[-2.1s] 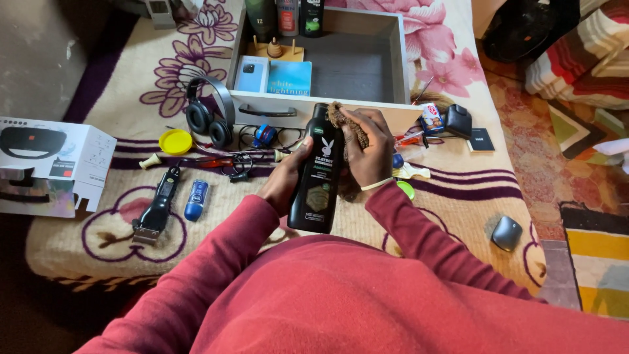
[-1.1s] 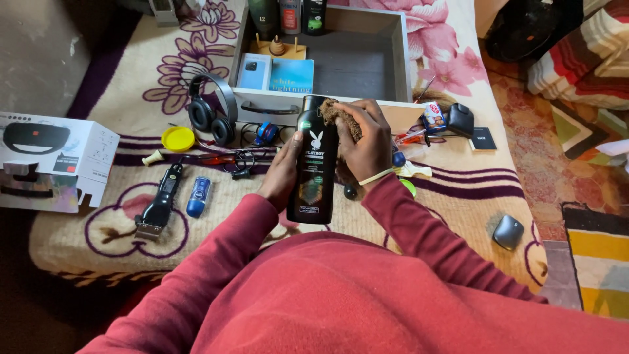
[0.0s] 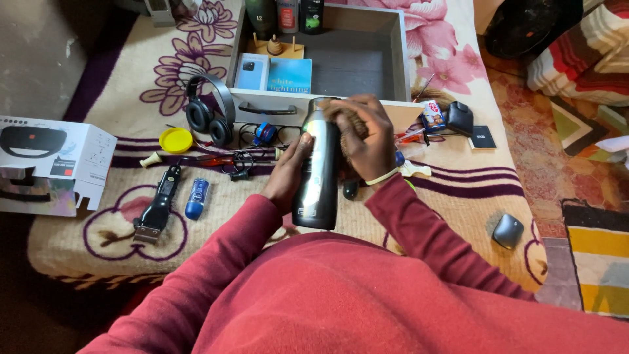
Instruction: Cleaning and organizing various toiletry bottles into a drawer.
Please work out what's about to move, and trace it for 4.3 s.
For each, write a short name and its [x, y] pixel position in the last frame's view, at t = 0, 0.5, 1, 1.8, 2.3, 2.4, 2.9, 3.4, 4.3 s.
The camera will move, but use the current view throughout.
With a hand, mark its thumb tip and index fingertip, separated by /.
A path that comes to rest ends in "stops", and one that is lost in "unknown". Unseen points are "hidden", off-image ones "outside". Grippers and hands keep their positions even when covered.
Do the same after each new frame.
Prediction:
black Playboy bottle: [318, 164] [316, 165] [311, 150] [319, 158] [311, 148] [306, 145] [307, 148] [309, 149] [318, 159]
brown cleaning cloth: [350, 124] [343, 156] [361, 140] [326, 119] [305, 147] [310, 157] [316, 170] [316, 153] [334, 112]
left hand: [303, 137]/[317, 136] [299, 138]/[320, 145] [288, 138]/[314, 139] [311, 136]/[328, 150] [298, 137]/[302, 110] [289, 130]/[296, 111] [294, 133]/[293, 111] [297, 135]/[301, 112] [308, 136]/[324, 129]
right hand: [345, 112]/[342, 106] [345, 134]/[340, 126] [393, 114]/[378, 111] [329, 127]/[329, 115] [311, 161]/[305, 144] [316, 178]/[307, 161] [321, 190]/[313, 172] [318, 173]/[316, 152] [326, 129]/[330, 106]

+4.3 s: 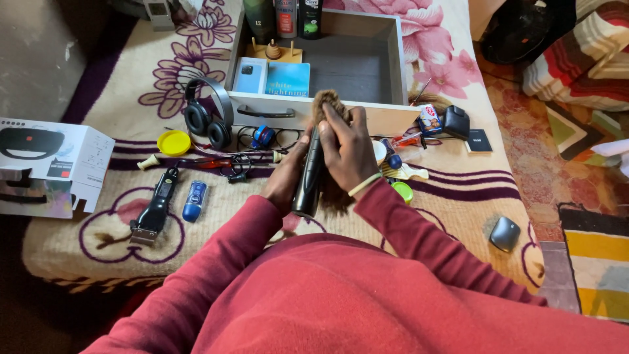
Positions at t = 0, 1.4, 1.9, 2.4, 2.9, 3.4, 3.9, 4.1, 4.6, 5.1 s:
black Playboy bottle: [313, 160] [309, 151] [299, 147] [304, 151] [287, 150] [288, 152] [313, 158] [315, 157] [324, 156] [292, 151]
brown cleaning cloth: [329, 113] [326, 110] [345, 137] [343, 143] [340, 155] [331, 166] [346, 144] [341, 130] [352, 145] [342, 146]
left hand: [303, 137]/[320, 130] [289, 132]/[315, 135] [272, 123]/[313, 131] [292, 134]/[312, 142] [272, 133]/[291, 138] [271, 134]/[292, 141] [295, 136]/[323, 152] [297, 136]/[324, 146] [304, 134]/[337, 149] [266, 134]/[295, 136]
right hand: [321, 130]/[325, 108] [316, 129]/[326, 110] [365, 116]/[362, 122] [355, 129]/[352, 127] [368, 140]/[371, 133] [343, 157]/[339, 149] [346, 130]/[351, 121] [332, 125]/[340, 105] [352, 130]/[351, 117] [356, 153]/[355, 126]

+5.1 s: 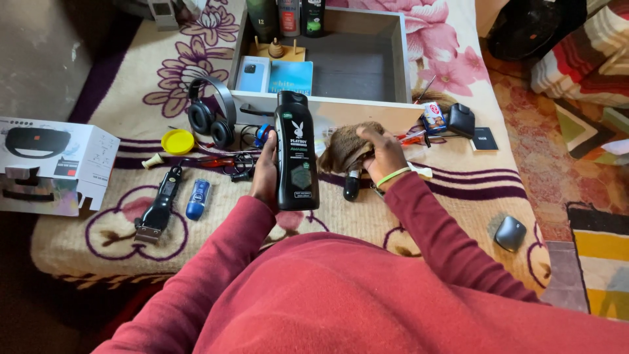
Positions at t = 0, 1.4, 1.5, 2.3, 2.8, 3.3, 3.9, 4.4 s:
black Playboy bottle: [296, 151] [299, 155] [300, 156] [305, 160] [310, 161] [303, 156] [298, 155] [292, 147]
brown cleaning cloth: [346, 147] [343, 158] [344, 158] [349, 139] [336, 124] [316, 143] [317, 146] [293, 185]
left hand: [270, 135]/[298, 136] [270, 140]/[277, 160] [273, 137]/[297, 141] [283, 140]/[313, 148] [290, 137]/[320, 147] [280, 138]/[310, 148] [279, 137]/[308, 148] [266, 128]/[296, 134]
right hand: [360, 153]/[359, 127] [364, 136]/[365, 136] [369, 130]/[369, 129] [349, 120]/[341, 123] [334, 129]/[333, 129] [324, 154]/[322, 130] [327, 162]/[314, 135] [298, 207]/[280, 176]

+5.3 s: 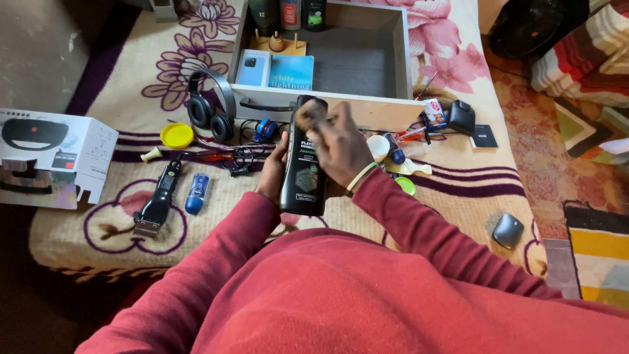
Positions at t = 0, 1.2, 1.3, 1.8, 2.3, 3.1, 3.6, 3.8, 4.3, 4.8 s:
black Playboy bottle: [306, 157] [316, 164] [314, 163] [284, 146] [309, 160] [290, 146] [288, 146] [298, 152] [308, 159] [313, 168]
brown cleaning cloth: [311, 117] [329, 121] [330, 115] [310, 182] [315, 119] [309, 167] [312, 167] [307, 171] [315, 141] [301, 134]
left hand: [283, 134]/[312, 147] [297, 139]/[321, 151] [295, 141]/[321, 153] [260, 128]/[294, 131] [292, 138]/[318, 156] [271, 132]/[300, 139] [266, 134]/[275, 137] [276, 128]/[283, 143] [291, 137]/[318, 143] [293, 144]/[316, 146]
right hand: [315, 129]/[321, 120] [326, 135]/[324, 107] [330, 123]/[332, 104] [313, 193]/[301, 164] [317, 122]/[312, 96] [313, 174]/[306, 149] [313, 170]/[305, 152] [310, 174]/[303, 151] [315, 155]/[316, 132] [309, 148]/[297, 124]

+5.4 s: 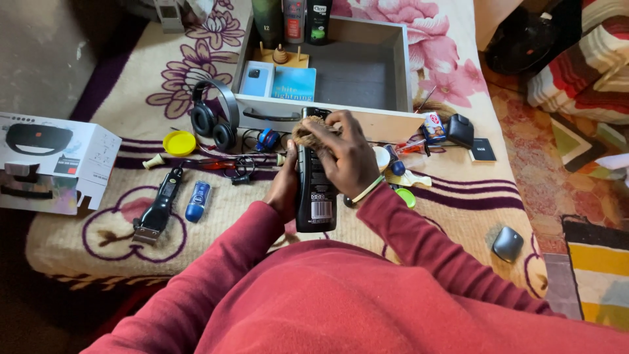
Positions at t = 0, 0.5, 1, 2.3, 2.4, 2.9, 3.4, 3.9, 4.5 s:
black Playboy bottle: [316, 171] [281, 147] [300, 157] [303, 155] [303, 152] [302, 152] [323, 170] [314, 171] [307, 160]
brown cleaning cloth: [309, 134] [333, 183] [313, 162] [319, 195] [321, 192] [322, 188] [326, 131] [308, 146] [324, 177]
left hand: [290, 143]/[324, 149] [245, 131]/[292, 128] [270, 131]/[310, 136] [275, 131]/[317, 136] [273, 128]/[318, 133] [275, 126]/[320, 133] [305, 140]/[337, 151] [297, 146]/[321, 152] [281, 133]/[322, 144]
right hand: [320, 151]/[306, 118] [330, 175]/[325, 175] [318, 176]/[314, 148] [336, 207]/[310, 195] [340, 202]/[314, 190] [334, 203]/[310, 185] [335, 144]/[330, 117] [322, 158]/[310, 133] [346, 194]/[314, 175]

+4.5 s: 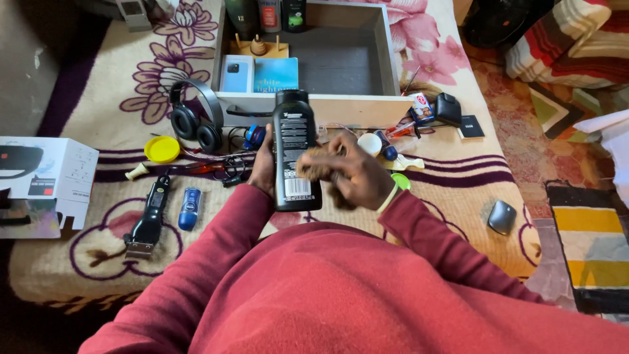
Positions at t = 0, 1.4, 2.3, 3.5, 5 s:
black Playboy bottle: [295, 150] [303, 158] [301, 158] [277, 150] [315, 165]
brown cleaning cloth: [314, 165] [318, 162] [314, 125] [301, 192] [349, 133]
left hand: [266, 124]/[309, 132] [271, 126]/[315, 134] [273, 130]/[308, 139] [234, 140]/[286, 128] [322, 145]/[315, 157]
right hand: [338, 181]/[304, 165] [334, 174]/[308, 159] [321, 137]/[315, 116] [311, 205]/[293, 190] [356, 102]/[343, 102]

